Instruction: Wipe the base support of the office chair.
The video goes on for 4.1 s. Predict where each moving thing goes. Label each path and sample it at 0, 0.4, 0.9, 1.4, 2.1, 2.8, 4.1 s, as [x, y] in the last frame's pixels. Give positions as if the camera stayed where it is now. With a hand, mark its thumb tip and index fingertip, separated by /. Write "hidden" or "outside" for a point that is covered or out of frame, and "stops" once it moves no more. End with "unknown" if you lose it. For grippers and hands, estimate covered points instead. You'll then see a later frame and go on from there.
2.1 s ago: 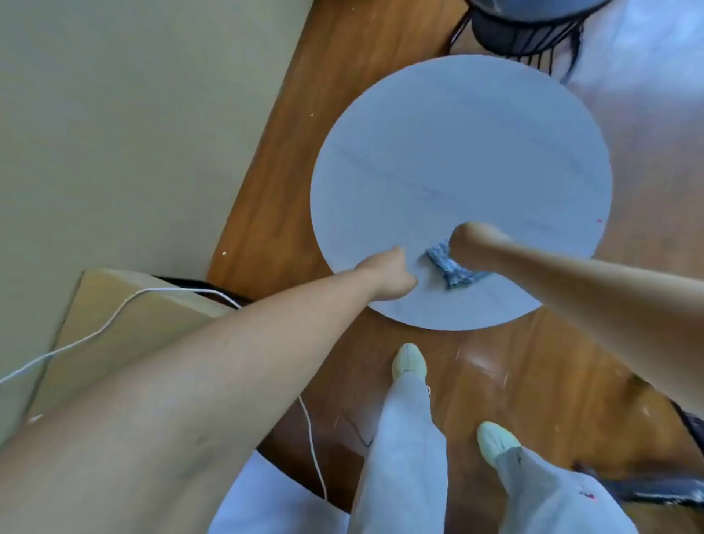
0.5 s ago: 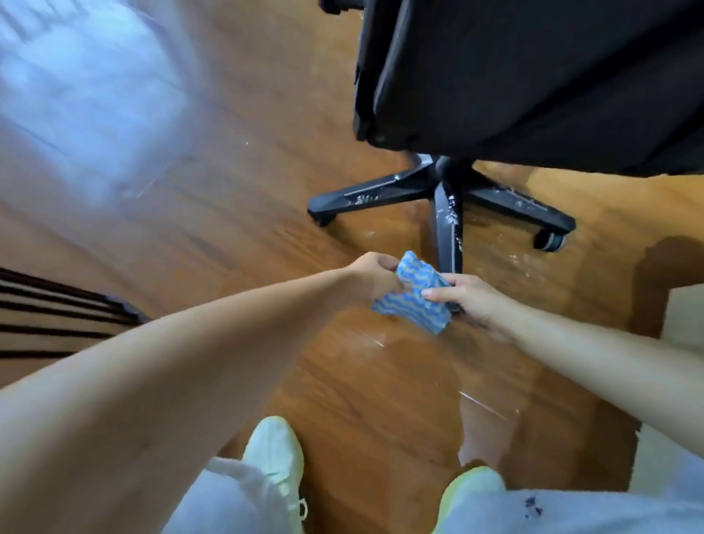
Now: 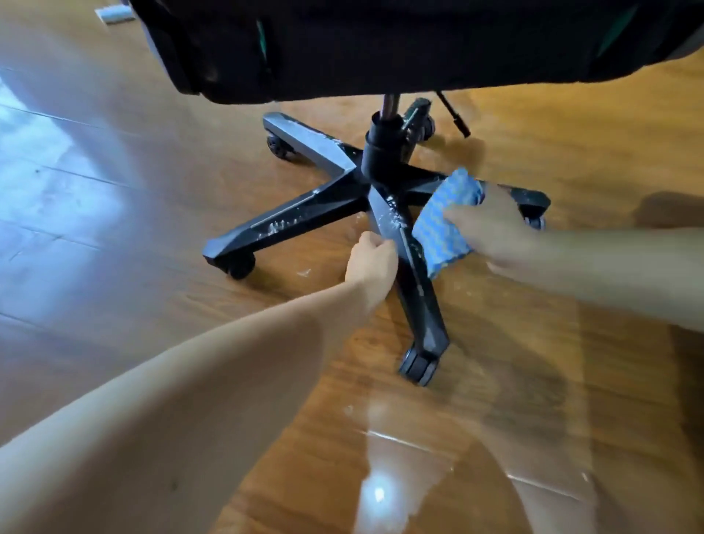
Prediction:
blue wavy-patterned rag: [383, 312] [401, 306] [420, 299] [401, 262] [402, 251] [390, 219] [376, 208]

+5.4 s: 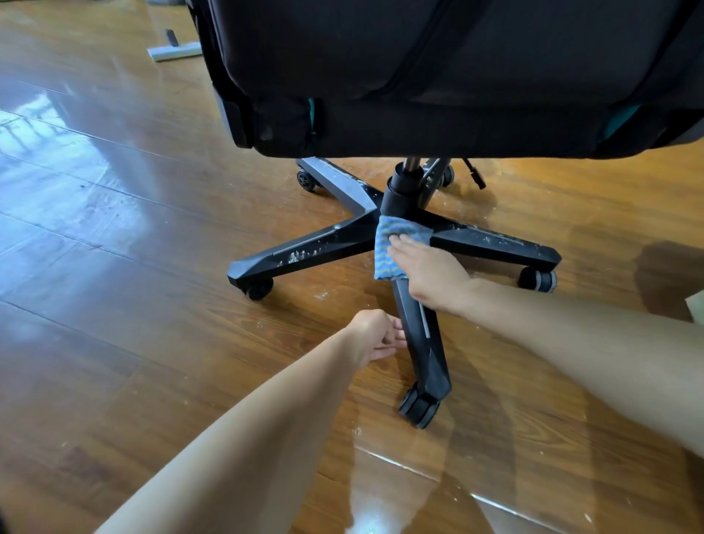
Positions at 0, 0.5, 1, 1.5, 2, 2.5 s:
blue wavy-patterned rag: [398, 247] [395, 250] [397, 264] [403, 299] [413, 308] [426, 333]
left hand: [384, 343]/[400, 329] [373, 329]/[393, 329] [366, 304]/[371, 285] [359, 316]/[380, 308] [375, 301]/[390, 295] [386, 298]/[387, 277]
right hand: [418, 271]/[390, 237] [413, 275]/[385, 244] [401, 290]/[383, 267] [417, 320]/[401, 313] [436, 329]/[406, 314] [449, 356]/[431, 326]

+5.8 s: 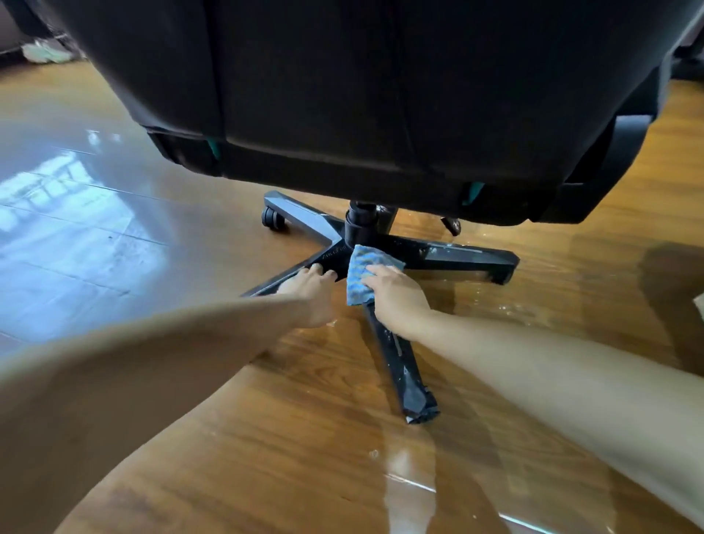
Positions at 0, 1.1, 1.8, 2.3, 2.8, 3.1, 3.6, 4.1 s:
blue wavy-patterned rag: [370, 274] [377, 288] [376, 282] [401, 346] [383, 308] [394, 336] stops
black wheeled office chair: [372, 160] [375, 175] stops
left hand: [326, 305]/[330, 276] [351, 299]/[359, 288] [365, 324]/[366, 298] [376, 318]/[368, 313] [373, 323]/[364, 311] [376, 317]/[365, 310] [373, 337]/[368, 318] [374, 344]/[376, 337]
right hand: [388, 298]/[366, 289] [387, 310]/[376, 287] [391, 306]/[373, 281] [427, 363]/[410, 345] [404, 326]/[390, 306] [421, 359]/[402, 341] [422, 368]/[399, 339] [415, 365]/[400, 336]

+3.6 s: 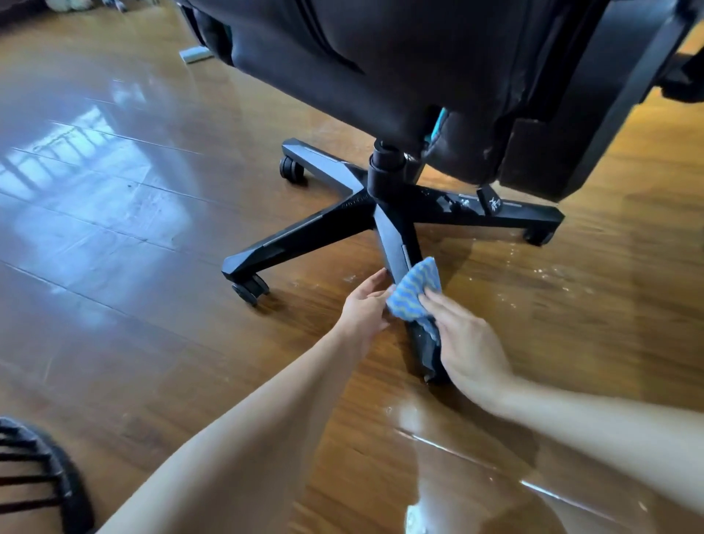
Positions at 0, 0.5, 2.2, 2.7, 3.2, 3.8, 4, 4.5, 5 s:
blue wavy-patterned rag: [416, 293] [416, 290] [396, 253] [392, 260] [411, 325] [393, 272] [422, 332] [402, 222] [435, 280]
left hand: [394, 291]/[389, 272] [394, 299]/[397, 293] [383, 282]/[396, 287] [368, 307]/[373, 306] [371, 299]/[374, 300] [364, 302]/[376, 299] [376, 292]/[388, 291] [377, 286]/[382, 284] [390, 273]/[391, 263]
right hand: [446, 325]/[423, 293] [439, 321]/[424, 290] [405, 280]/[384, 253] [401, 290]/[390, 282] [429, 341]/[417, 339] [433, 296]/[394, 278] [477, 354]/[426, 332] [424, 239]/[414, 220] [465, 270]/[445, 259]

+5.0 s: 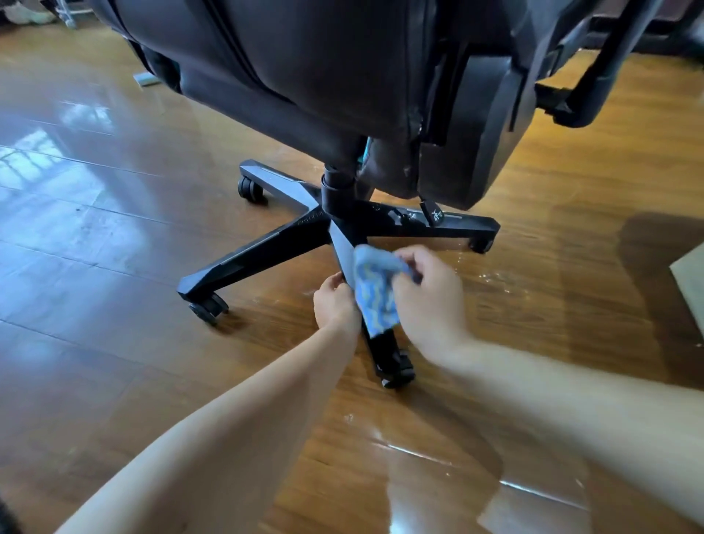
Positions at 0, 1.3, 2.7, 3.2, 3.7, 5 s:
blue wavy-patterned rag: [378, 286] [400, 174] hidden [581, 190] [495, 196] [432, 219]
black wheeled office chair: [361, 119] [294, 96] [377, 104] [456, 99] [460, 107] [460, 107]
left hand: [345, 284]/[346, 275] [228, 307]/[234, 250] [416, 311]/[369, 265] [452, 330]/[405, 271] [443, 288]/[416, 275] [404, 255]/[408, 216]
right hand: [404, 276]/[386, 267] [422, 151]/[414, 138] unknown

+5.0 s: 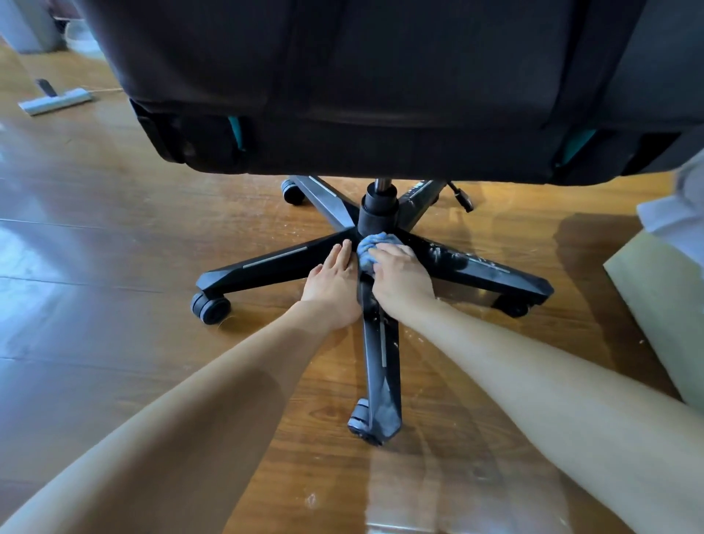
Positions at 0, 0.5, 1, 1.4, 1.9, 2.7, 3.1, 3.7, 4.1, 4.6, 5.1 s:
blue wavy-patterned rag: [377, 251] [379, 262] [384, 301] [383, 302] [380, 289] [385, 361] [381, 306] [379, 307] [375, 389] [367, 395] [372, 314]
left hand: [352, 294]/[352, 249] [342, 294]/[354, 251] [352, 320]/[358, 267] [342, 335]/[363, 299] [342, 362]/[362, 330] [345, 362]/[363, 340] [343, 360]/[363, 348] [344, 344]/[364, 351] [334, 323]/[346, 336] [329, 320]/[326, 330] [341, 308]/[342, 313]
right hand: [383, 268]/[371, 253] [381, 273]/[379, 262] [407, 326]/[392, 301] [401, 325]/[386, 304] [397, 305]/[387, 288] [403, 369]/[396, 364] [398, 321]/[389, 304] [391, 321]/[385, 299] [392, 410]/[365, 391] [384, 435]/[357, 422] [384, 351]/[361, 326]

